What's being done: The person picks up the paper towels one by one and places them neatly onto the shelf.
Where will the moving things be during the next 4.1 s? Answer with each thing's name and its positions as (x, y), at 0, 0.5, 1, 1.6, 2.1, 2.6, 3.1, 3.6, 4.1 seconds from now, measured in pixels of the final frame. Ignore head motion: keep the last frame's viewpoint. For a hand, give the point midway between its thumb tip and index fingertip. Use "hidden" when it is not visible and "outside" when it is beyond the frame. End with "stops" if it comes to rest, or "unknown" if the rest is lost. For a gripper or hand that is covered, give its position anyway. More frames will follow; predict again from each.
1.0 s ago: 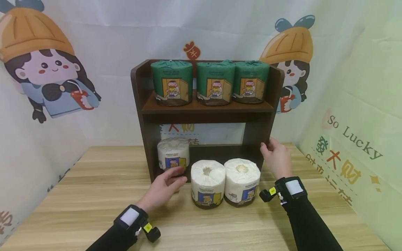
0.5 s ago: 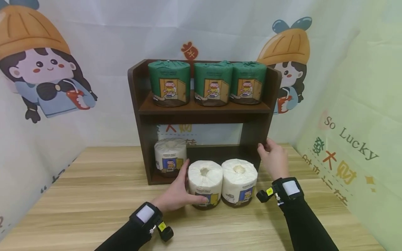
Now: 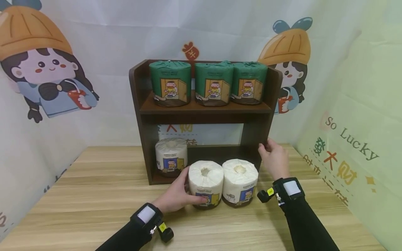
white wrapped paper roll: (206, 184) (205, 184) (203, 183) (203, 172) (203, 168) (202, 165) (202, 161) (202, 157) (202, 157)
left hand: (197, 177) (197, 177) (195, 175) (195, 166) (194, 163) (197, 175) (200, 171) (201, 168) (214, 168)

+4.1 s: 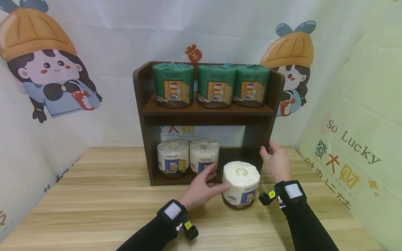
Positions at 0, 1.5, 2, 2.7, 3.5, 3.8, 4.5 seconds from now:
white wrapped paper roll: (240, 185) (240, 185) (241, 181) (241, 174) (236, 166) (236, 165) (235, 159)
left hand: (216, 169) (229, 178) (229, 176) (228, 170) (224, 174) (230, 174) (231, 170)

